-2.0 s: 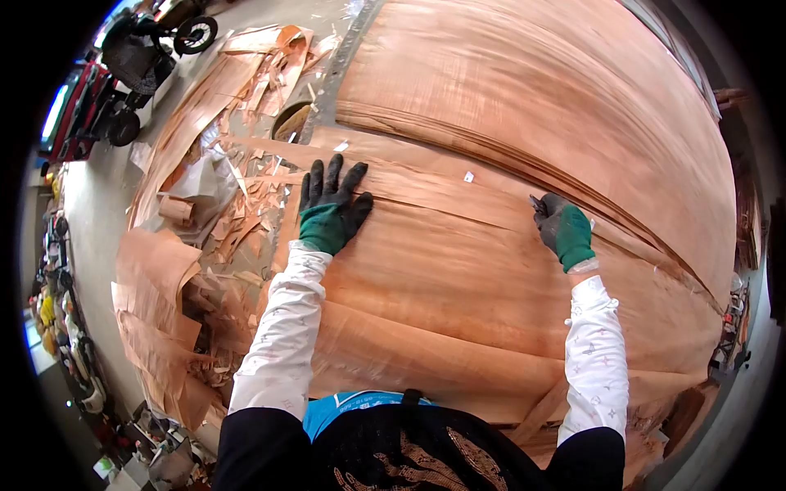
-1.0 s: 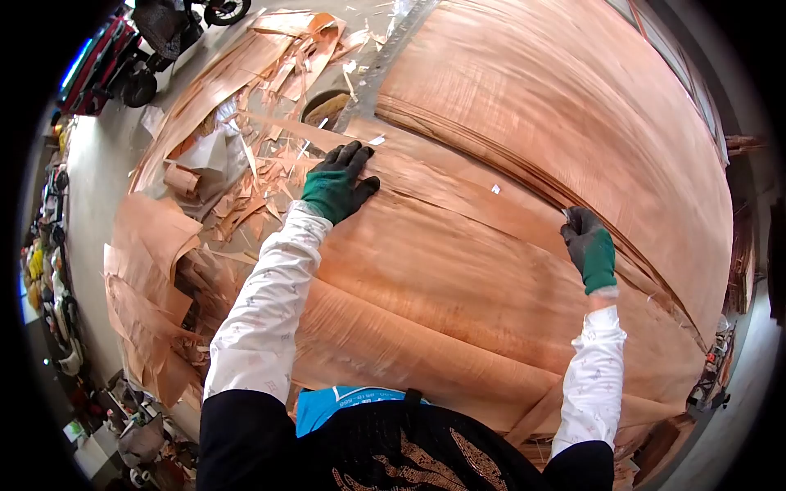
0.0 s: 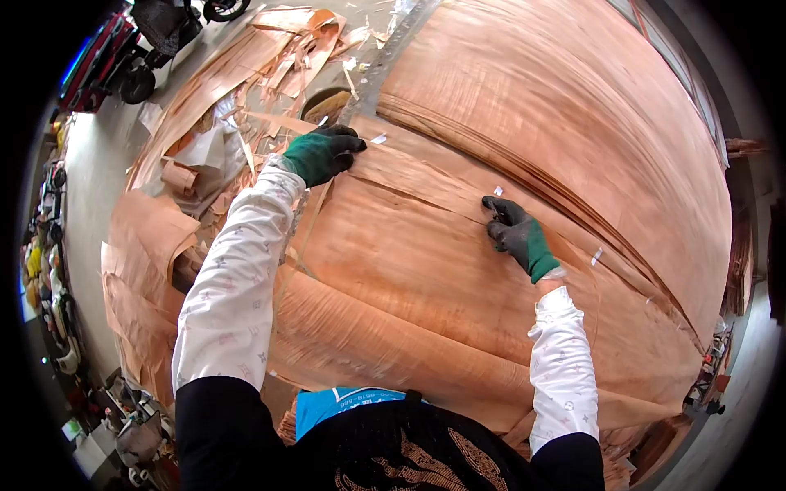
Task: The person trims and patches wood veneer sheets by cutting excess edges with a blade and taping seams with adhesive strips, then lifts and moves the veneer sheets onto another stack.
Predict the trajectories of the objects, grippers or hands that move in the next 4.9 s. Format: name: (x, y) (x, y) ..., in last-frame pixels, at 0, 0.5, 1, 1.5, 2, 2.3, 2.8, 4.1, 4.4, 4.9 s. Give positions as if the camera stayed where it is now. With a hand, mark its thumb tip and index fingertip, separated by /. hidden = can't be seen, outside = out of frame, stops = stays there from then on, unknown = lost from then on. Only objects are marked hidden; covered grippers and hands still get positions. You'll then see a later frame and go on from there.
black utility knife: (494, 211) (484, 196) (528, 209) (530, 207) (544, 202) (407, 148) hidden hidden hidden (409, 182)
tapered veneer patch strip: (418, 179) (416, 176) (419, 174) (426, 182) (422, 179) (395, 165) (451, 185) (422, 176) (418, 173) (430, 182)
left hand: (348, 158)/(361, 145) (358, 172)/(362, 146) (348, 161)/(348, 131) (418, 211)/(425, 179) (393, 186)/(382, 152) (393, 186)/(374, 147) (384, 186)/(375, 147) (355, 154)/(373, 152) (350, 156)/(371, 153) (343, 158)/(368, 147)
right hand: (492, 227)/(488, 207) (489, 213)/(492, 186) (530, 217)/(532, 206) (528, 214)/(529, 206) (532, 212)/(536, 188) (405, 163)/(403, 145) (375, 151)/(373, 138) (548, 180)/(551, 149) (469, 156)/(459, 125) (355, 171)/(347, 167)

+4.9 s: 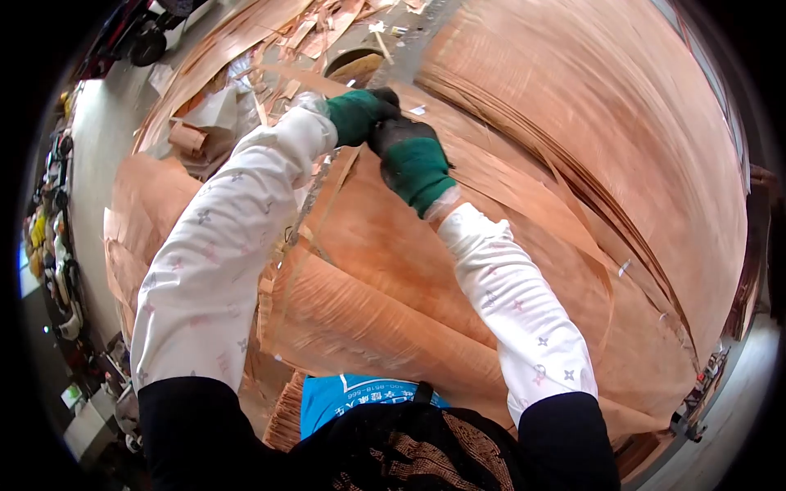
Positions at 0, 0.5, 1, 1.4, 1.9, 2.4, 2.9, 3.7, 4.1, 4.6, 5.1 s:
black utility knife: (445, 163) (551, 222) (522, 210) (493, 199) (451, 184) stops
tapered veneer patch strip: (467, 166) (473, 169) (481, 171) (503, 182) (478, 163) (476, 157) (476, 157) (476, 157) (476, 157) (476, 157) (517, 197)
thin veneer offcut: (577, 215) (577, 215) (620, 319) (568, 287) (493, 266) hidden hidden hidden hidden hidden hidden
white adhesive tape strip: hidden hidden hidden hidden hidden hidden hidden (246, 263) (194, 273) (493, 206) (565, 234)
left hand: (373, 129)/(403, 120) (403, 131)/(401, 118) (395, 137)/(405, 123) (364, 135)/(404, 128) (396, 133)/(400, 121) (334, 113)/(348, 94) (243, 197)/(255, 214) (249, 250)/(253, 262) (202, 251)/(205, 253) (477, 232)/(470, 218) (569, 243)/(558, 233)
right hand: (386, 145)/(377, 141) (508, 203)/(501, 199) (632, 254)/(629, 243) (460, 169)/(450, 147) (581, 294)/(597, 274) (617, 447)/(619, 440) (644, 400)/(645, 400) (546, 362)/(548, 345) (567, 334)/(568, 315) (618, 299)/(625, 294) (589, 235)/(590, 240)

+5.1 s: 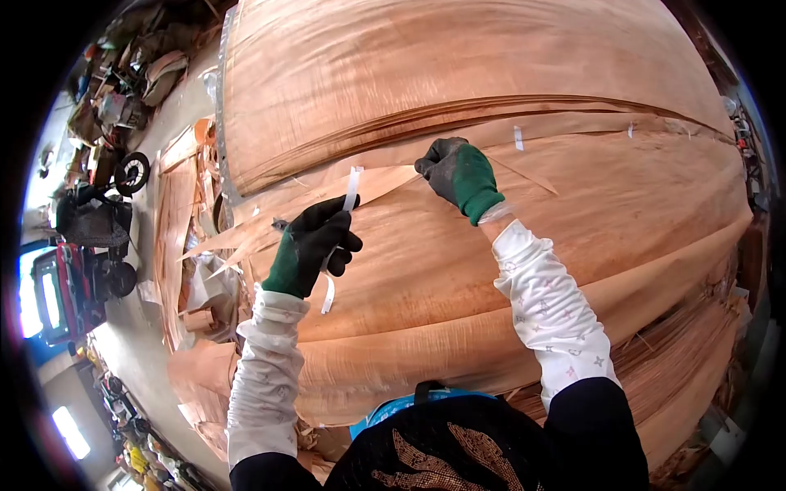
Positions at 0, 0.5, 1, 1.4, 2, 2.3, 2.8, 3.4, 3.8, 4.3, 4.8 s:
tapered veneer patch strip: (368, 190) (335, 201) (296, 210) stops
white adhesive tape strip: (348, 206) (401, 191) (405, 186) (403, 196) (314, 203) (315, 197) (284, 229) (263, 224) (251, 222) (261, 255) (261, 266)
left hand: (346, 214)/(354, 207) (404, 187)/(405, 172) (404, 196)/(392, 180) (403, 200)/(392, 180) (307, 216)/(307, 208) (299, 202)/(308, 201) (267, 240)/(276, 234) (257, 264)/(259, 271) (236, 238)/(241, 232) (245, 275)/(254, 280) (241, 284)/(252, 287)
right hand: (419, 164)/(434, 163) (426, 171)/(437, 161) (424, 174)/(413, 155) (423, 187)/(411, 171) (421, 195)/(405, 183) (336, 203)/(319, 188) (328, 206)/(313, 195) (333, 242)/(318, 230) (261, 231)/(246, 225) (256, 243)/(246, 236) (265, 267)/(256, 255)

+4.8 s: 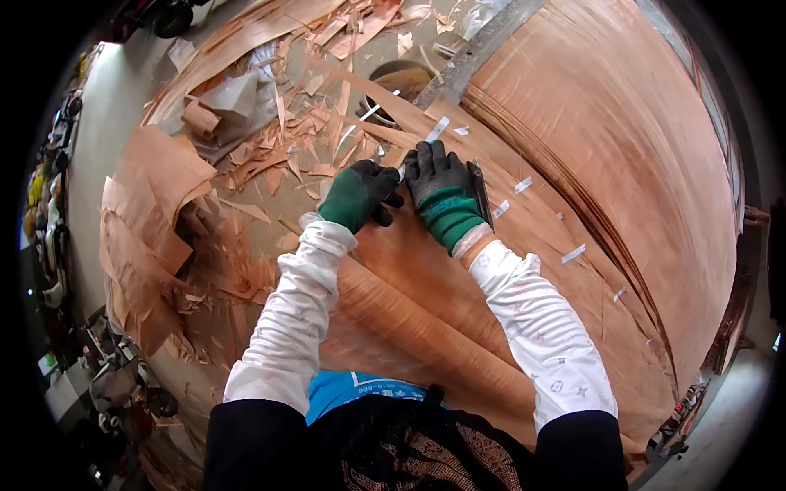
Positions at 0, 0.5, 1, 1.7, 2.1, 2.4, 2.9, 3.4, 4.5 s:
black utility knife: (480, 193) (480, 193) (480, 193) (475, 184) (489, 184) (393, 225) (390, 211) (384, 206) (419, 129)
white adhesive tape strip: (403, 169) (411, 161) (415, 155) (412, 161) stops
left hand: (398, 174)/(392, 184) (359, 181)/(360, 188) (299, 215)/(303, 194) (354, 197)/(353, 187) (360, 168)/(364, 163) (356, 170)/(358, 167) (367, 171)/(362, 175) (349, 189)/(356, 170) (418, 97)/(420, 74)
right hand: (417, 181)/(416, 159) (406, 199)/(395, 178) (388, 217)/(382, 198) (480, 210)/(476, 171) (485, 202)/(491, 192) (374, 249)/(379, 238) (405, 238)/(400, 212) (402, 233)/(403, 213) (407, 137)/(429, 115)

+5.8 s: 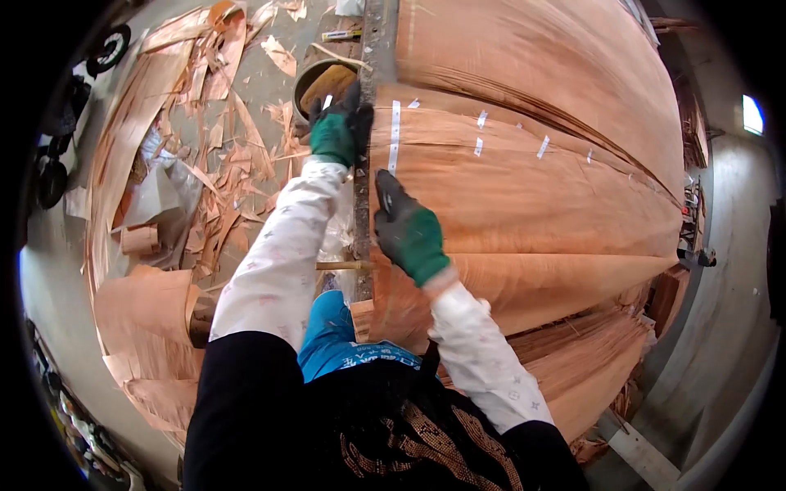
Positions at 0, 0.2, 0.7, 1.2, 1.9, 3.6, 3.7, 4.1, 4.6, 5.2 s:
black utility knife: (384, 190) (517, 248) (488, 360) (460, 394) (418, 438) outside outside outside outside outside
large veneer sheet: (497, 231) (497, 231) (497, 231) (497, 231) (531, 254) (506, 460) (506, 469) (484, 478) (452, 460) (449, 460)
white adhesive tape strip: (394, 137) (394, 137) (394, 137) (394, 137) (394, 137) (421, 452) (429, 456) (432, 473) (397, 469) (396, 480)
pointed veneer scrap with tape: hidden hidden hidden hidden hidden (429, 392) (451, 396) (481, 466) (419, 455) (419, 474)
left hand: (370, 109)/(360, 85) (333, 146)/(327, 127) (346, 232)/(341, 206) (351, 306)/(350, 293) (323, 378)/(337, 369) (404, 394)/(407, 383) (417, 401)/(419, 388) (446, 468)/(446, 461) (382, 458)/(383, 452) (392, 478)/(390, 473)
right hand: (383, 209)/(386, 174) (506, 281)/(519, 239) (478, 369)/(484, 351) (395, 381)/(403, 362) (401, 434)/(425, 425) outside outside outside outside outside

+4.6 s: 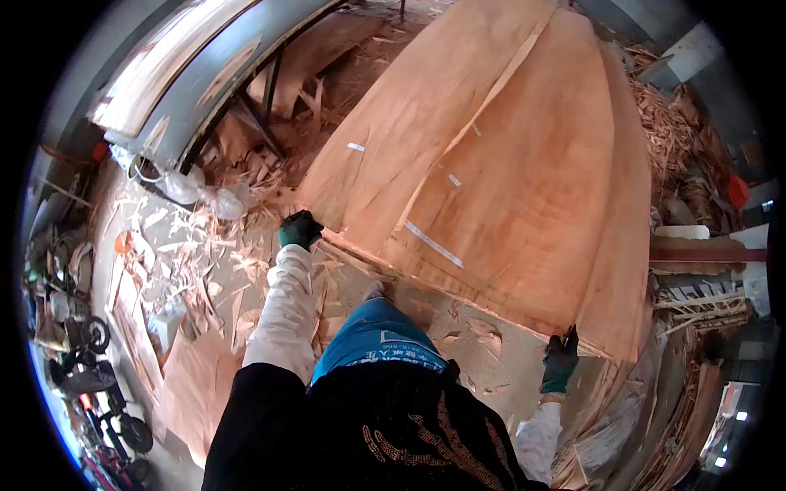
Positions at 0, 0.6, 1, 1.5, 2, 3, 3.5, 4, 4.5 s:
black utility knife: (571, 338) (564, 342) (559, 340) (566, 341) (570, 339) (572, 310) (562, 310) (568, 310) (557, 313)
large veneer sheet: (479, 166) (477, 172) (476, 175) (474, 178) (500, 146) (508, 127) (477, 147) (476, 169) (482, 187)
white adhesive tape strip: (434, 244) (436, 248) (435, 247) (433, 246) (428, 242) (421, 215) (419, 218) (424, 221) (409, 221)
pointed veneer scrap with tape: (334, 172) (319, 165) (245, 244) hidden hidden hidden hidden hidden hidden
left hand: (315, 222)/(310, 217) (318, 209)/(318, 213) (295, 260)/(304, 254) (337, 227)/(348, 227) (342, 216)/(338, 210) (331, 181)/(329, 178) (329, 190)/(333, 196) (339, 205)/(334, 206) (336, 215)/(330, 206)
right hand: (555, 336)/(572, 322) (548, 337)/(560, 325) (544, 334)/(551, 327) (551, 343)/(554, 338) (557, 342)/(569, 328) (561, 306)/(567, 297) (549, 312)/(563, 299) (555, 311)/(565, 299) (547, 312)/(554, 303)

